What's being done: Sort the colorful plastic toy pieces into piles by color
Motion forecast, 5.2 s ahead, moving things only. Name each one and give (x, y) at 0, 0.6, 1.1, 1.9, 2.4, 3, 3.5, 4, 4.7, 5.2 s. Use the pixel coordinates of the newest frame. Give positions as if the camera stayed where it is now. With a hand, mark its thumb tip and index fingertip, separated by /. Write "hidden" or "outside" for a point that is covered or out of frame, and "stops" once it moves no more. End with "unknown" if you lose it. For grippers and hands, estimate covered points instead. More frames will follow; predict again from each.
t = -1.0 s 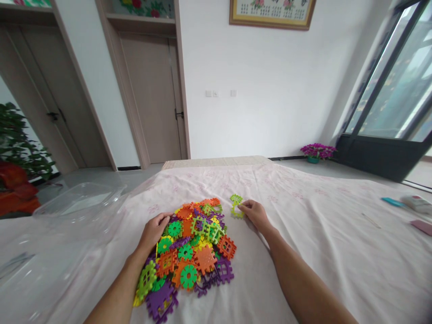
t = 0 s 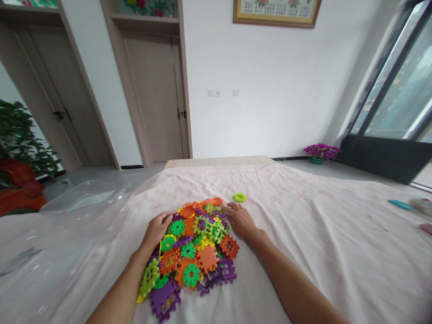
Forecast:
lime lattice piece: (210, 209) (234, 211) (237, 210) (239, 198) stops
orange window square piece: (229, 247) (229, 247) (229, 247) (229, 247) (234, 241) (263, 198) (270, 201) stops
solid orange square piece: (216, 202) (216, 202) (216, 202) (216, 202) (216, 202) (216, 202) (216, 202) (220, 205) (226, 211) (251, 205)
right hand: (228, 215)/(221, 208) (236, 213)/(237, 214) (240, 205)/(240, 207) (233, 229)/(233, 227) (237, 239)/(237, 235) (262, 201)/(264, 203) (242, 207)/(236, 201) (213, 198)/(219, 195) (233, 208)/(231, 208) (255, 203)/(255, 201)

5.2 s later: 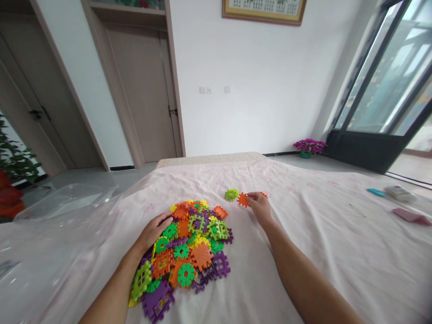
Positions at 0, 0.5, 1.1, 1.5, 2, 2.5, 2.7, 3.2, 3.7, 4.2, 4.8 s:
solid orange square piece: (244, 200) (263, 195) (259, 194) (259, 194) (259, 194) hidden hidden hidden hidden hidden hidden
solid orange square piece: (220, 212) (220, 212) (220, 212) (220, 211) (243, 200) (259, 194) stops
lime window square piece: (218, 230) (218, 230) (218, 230) (218, 230) (218, 230) (218, 230) (218, 230) (218, 230) (227, 211) (277, 198) (288, 202)
right hand: (248, 198)/(247, 196) (264, 200)/(267, 193) (260, 199)/(260, 191) (224, 214)/(222, 201) (246, 197)/(245, 197) (261, 200)/(262, 193) (260, 201)/(260, 194) (228, 216)/(228, 215) (232, 209)/(234, 208) (280, 199)/(284, 195) (269, 202)/(267, 196)

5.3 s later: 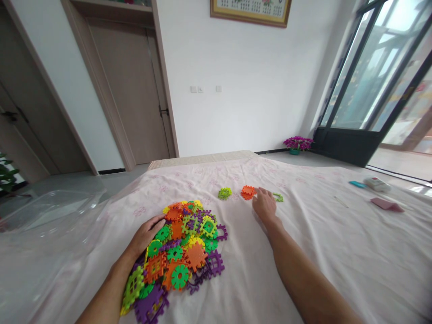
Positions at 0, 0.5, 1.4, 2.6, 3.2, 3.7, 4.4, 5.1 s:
lime window square piece: (277, 197) (264, 195) (220, 195) stops
purple square frame piece: (221, 232) (221, 232) (221, 232) (233, 223) (237, 225) (222, 212) (278, 198) (282, 202)
solid lime square piece: hidden hidden hidden (224, 216) (227, 218) (231, 236) stops
left hand: (165, 220)/(168, 216) (165, 221)/(168, 216) (165, 221)/(168, 215) (165, 221)/(168, 215) (165, 220)/(168, 216) (158, 217)/(160, 213) (161, 219)/(163, 217) (161, 219)/(164, 217)
right hand: (256, 198)/(255, 190) (266, 196)/(264, 192) (229, 200)/(229, 197) (234, 216)/(223, 217) (235, 221)/(228, 219) (221, 204)/(216, 198) (283, 195)/(286, 192) (217, 212)/(211, 206)

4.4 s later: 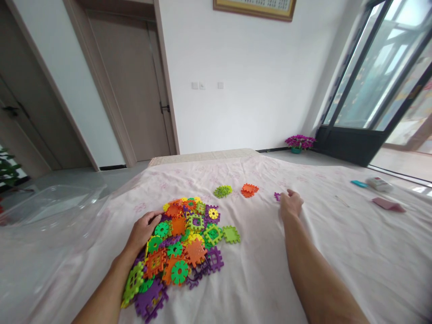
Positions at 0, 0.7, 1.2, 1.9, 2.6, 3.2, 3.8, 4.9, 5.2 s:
solid lime square piece: (231, 235) (231, 235) (231, 235) (231, 235) (231, 235) (231, 235) (231, 235) (231, 235) (226, 211)
purple lattice piece: hidden hidden (221, 199) (279, 192) (277, 196) (277, 196) hidden hidden hidden
solid purple square piece: (213, 220) (213, 220) (213, 220) (213, 220) (217, 216) (218, 205) (268, 188) (282, 197) (282, 197)
right hand: (283, 194)/(287, 190) (217, 209)/(211, 203) (226, 199)/(223, 196) (276, 192)/(277, 186) (218, 225)/(214, 213) (219, 205)/(219, 205) (275, 190)/(274, 191) (238, 239)/(232, 228) (229, 211)/(231, 209)

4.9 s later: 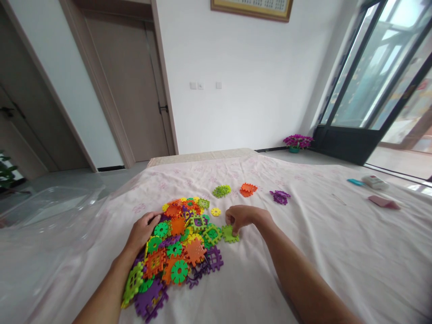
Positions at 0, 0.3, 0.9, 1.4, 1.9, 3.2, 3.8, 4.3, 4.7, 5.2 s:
solid lime square piece: (230, 234) (225, 211) (221, 191) (221, 191) (221, 191) hidden hidden hidden hidden hidden
small lime lattice piece: (204, 203) (204, 203) (204, 203) (204, 204) (211, 198) (211, 194) (211, 194) (211, 194) hidden hidden
lime square frame piece: (212, 235) (212, 235) (212, 235) (212, 235) (212, 235) (216, 231) (218, 214) (220, 191) stops
solid orange square piece: (194, 251) (194, 251) (194, 251) (194, 251) (194, 251) (194, 251) (194, 251) (194, 251) (195, 250) (198, 236)
right hand: (237, 238)/(231, 227) (228, 211)/(230, 208) (227, 197)/(227, 193) (207, 210)/(203, 201) (215, 199)/(215, 206) (216, 227)/(213, 222) (219, 212)/(217, 210) (224, 199)/(225, 195) (199, 243)/(199, 231) (201, 231)/(203, 224)

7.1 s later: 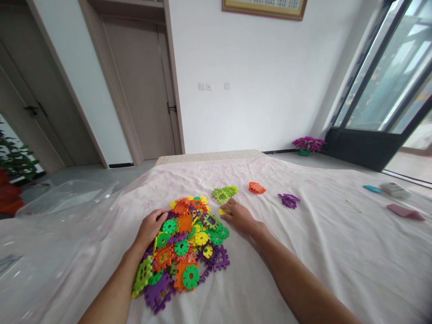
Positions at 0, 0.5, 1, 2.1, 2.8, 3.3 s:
yellow gear piece: (222, 212) (237, 217) hidden hidden hidden hidden
lime open square piece: (211, 221) (211, 221) (213, 221) (219, 198) stops
green gear piece: (223, 232) (223, 232) (223, 232) (223, 232) (232, 216) hidden
right hand: (223, 216)/(221, 210) (240, 220)/(235, 214) (217, 229)/(211, 217) (223, 226)/(221, 220) (235, 222)/(232, 218) (227, 223)/(227, 218)

